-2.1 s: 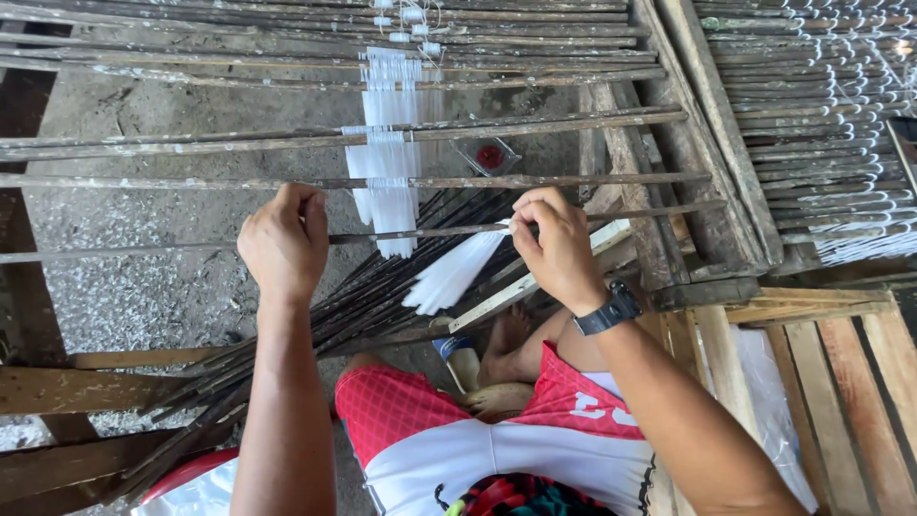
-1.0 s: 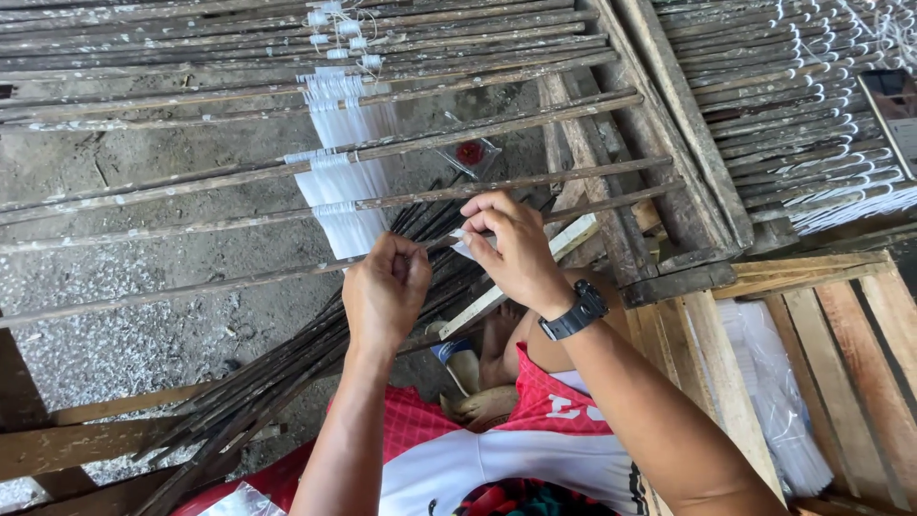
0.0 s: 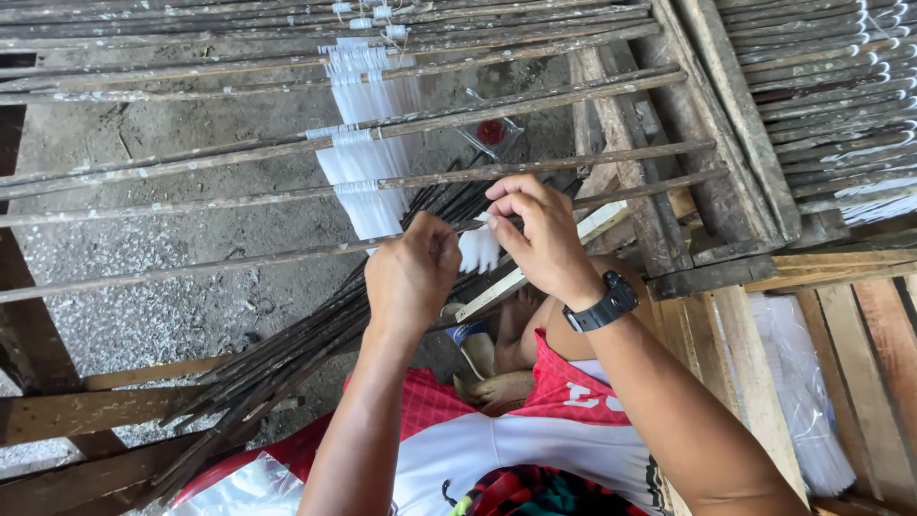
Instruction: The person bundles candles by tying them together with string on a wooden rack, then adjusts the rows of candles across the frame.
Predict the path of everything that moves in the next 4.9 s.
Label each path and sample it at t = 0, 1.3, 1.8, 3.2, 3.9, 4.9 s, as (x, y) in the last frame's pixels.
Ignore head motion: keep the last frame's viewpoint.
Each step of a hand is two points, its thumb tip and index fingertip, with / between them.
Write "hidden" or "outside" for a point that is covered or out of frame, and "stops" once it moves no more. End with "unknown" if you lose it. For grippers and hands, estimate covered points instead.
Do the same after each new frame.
small bundle of white candles: (479, 248) (491, 243) hidden (512, 265) (519, 235) (498, 248)
piece of thin white string: (470, 225) (479, 220) hidden (530, 188) (509, 174) (485, 207)
left hand: (446, 243)/(445, 246) (474, 234)/(465, 222) (476, 227)/(468, 222) (517, 191)/(516, 194) (490, 170)/(476, 154) (467, 214)/(459, 214)
right hand: (489, 219)/(493, 220) (490, 219)/(489, 219) (521, 203)/(504, 202) (546, 190)/(541, 180) (535, 177)/(522, 180) (514, 190)/(506, 186)

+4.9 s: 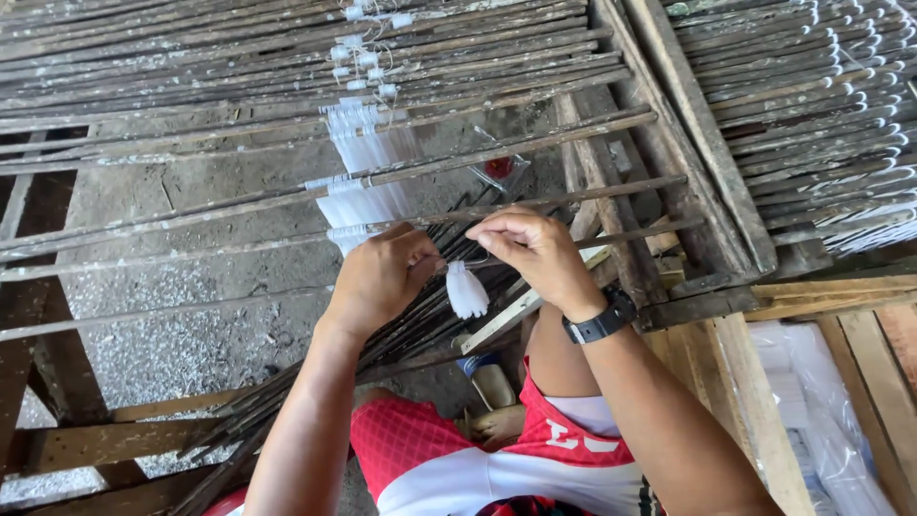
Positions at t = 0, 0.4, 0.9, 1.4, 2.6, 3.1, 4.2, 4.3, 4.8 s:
small bundle of white candles: (466, 290) (464, 296) (476, 289) (482, 287) (482, 299) (491, 286) (489, 292) (487, 296) (498, 288)
piece of thin white string: (453, 252) (480, 241) (474, 237) (478, 231) (503, 220) (503, 217) (509, 217) stops
left hand: (438, 258)/(432, 258) (480, 231)/(472, 223) (484, 237)/(472, 227) (477, 260)/(471, 254) (504, 227)/(503, 235) (504, 225)/(502, 231) stops
right hand: (475, 237)/(470, 233) (479, 236)/(468, 227) (481, 228)/(478, 223) (489, 220)/(485, 220) (510, 211)/(502, 211) (510, 209)/(501, 209) (512, 217)/(511, 208) (515, 216)/(514, 209) (518, 212)/(516, 210)

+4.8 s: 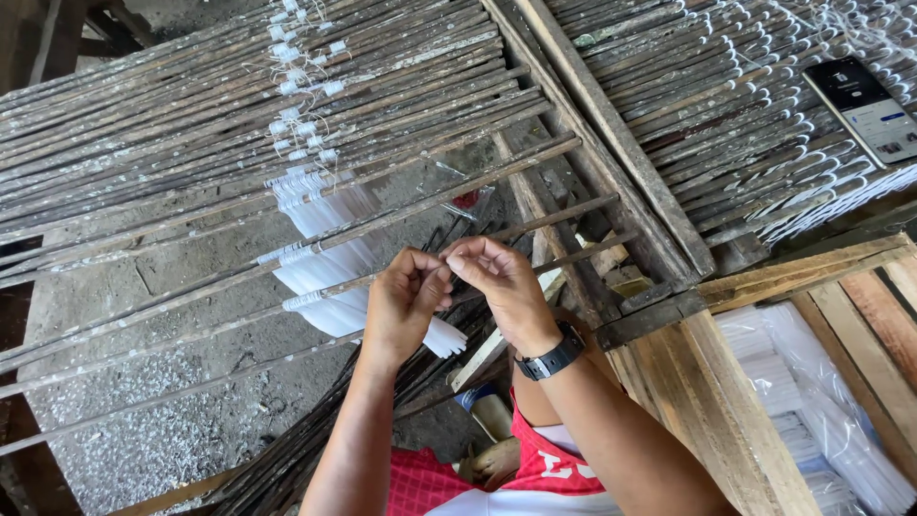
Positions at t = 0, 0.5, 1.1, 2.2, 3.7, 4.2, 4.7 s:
small bundle of white candles: (444, 337) (438, 342) (446, 351) (425, 351) (436, 344) (439, 340) hidden
piece of thin white string: (446, 262) (448, 264) (458, 261) (425, 323) (445, 307) (447, 306) (455, 309)
left hand: (444, 271)/(444, 274) (447, 276)/(445, 272) (454, 266)/(453, 274) (406, 335)/(414, 343) (434, 306)/(443, 318) (436, 309)/(444, 311) (441, 316)/(439, 304)
right hand: (448, 261)/(447, 259) (452, 261)/(451, 259) (460, 254)/(464, 257) (437, 335)/(436, 337) (445, 310)/(457, 301) (449, 308)/(457, 307) (465, 306)/(475, 312)

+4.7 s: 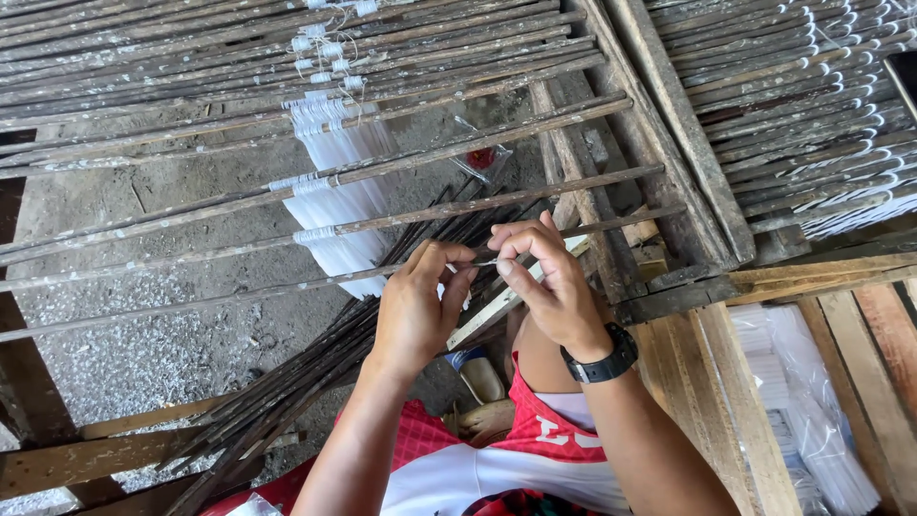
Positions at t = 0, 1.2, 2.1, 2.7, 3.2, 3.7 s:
small bundle of white candles: hidden (463, 294) (481, 297) (507, 294) (496, 305) (444, 290)
thin dark wooden rod: (344, 278) (344, 278) hidden hidden hidden (361, 270)
piece of thin white string: (484, 264) (487, 262) hidden hidden hidden (463, 253)
left hand: (468, 269)/(467, 256) (473, 278)/(468, 277) (461, 284)/(466, 241) (478, 285)/(486, 229) (483, 274)/(490, 272) (402, 267)/(386, 250)
right hand: (498, 261)/(506, 269) (505, 262)/(507, 266) (509, 278)/(506, 273) (528, 266)/(521, 255) (487, 286)/(493, 277) (494, 250)/(495, 252)

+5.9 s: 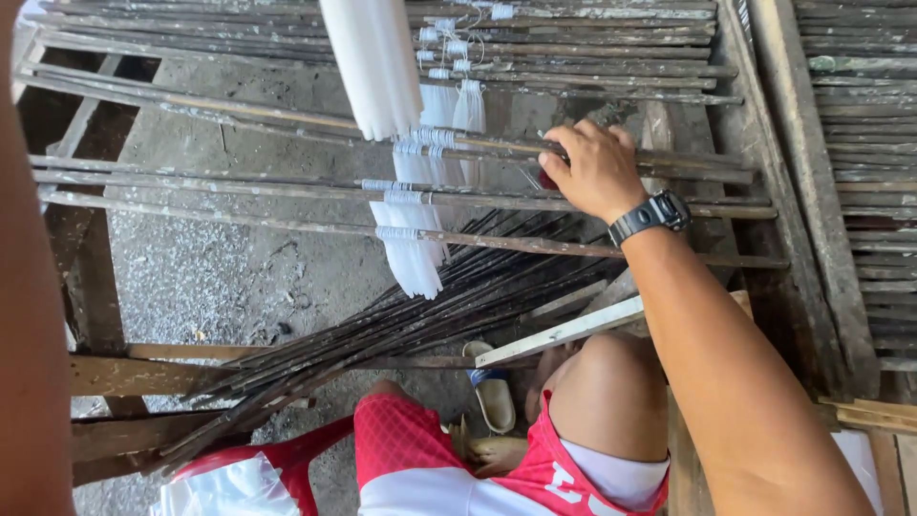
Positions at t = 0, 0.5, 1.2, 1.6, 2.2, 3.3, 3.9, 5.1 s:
small bundle of white candles: hidden hidden (516, 110) (478, 150) (524, 143) (514, 132) stops
thin dark wooden rod: hidden hidden (460, 56) (431, 118) (435, 111) (433, 89) stops
pair of wooden rods with white candles: (396, 192) (396, 192) (396, 192) (396, 192) (396, 192) (388, 205) (390, 248) (393, 246)
bunch of wooden rods with white candles: (424, 140) (419, 158) (418, 160) (417, 160) (417, 162) (413, 161) (408, 209) (424, 203)
piece of thin white string: hidden hidden (541, 25) (529, 41) (515, 62) stops
right hand: (543, 157)/(548, 139) (538, 190)/(552, 168) (542, 191)/(559, 169) (545, 189)/(559, 158) (625, 147)/(685, 88) (620, 122)/(661, 59) (556, 228)/(567, 209) (604, 211)/(622, 191)

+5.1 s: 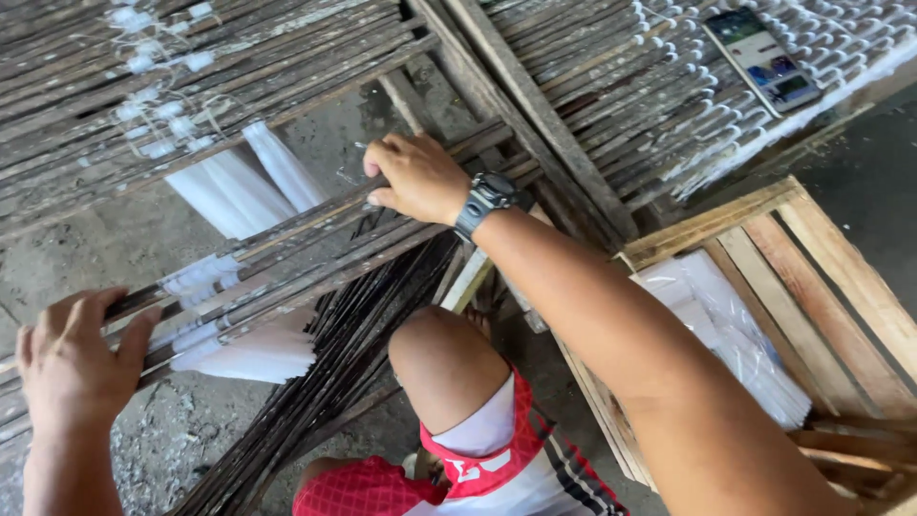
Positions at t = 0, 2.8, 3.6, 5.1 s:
wooden rod with a row of white candles: (198, 353) (198, 353) (203, 370) (180, 425)
left hand: (153, 317)/(117, 295) (134, 356)/(126, 361) (164, 394)/(154, 390) (362, 432)/(374, 430)

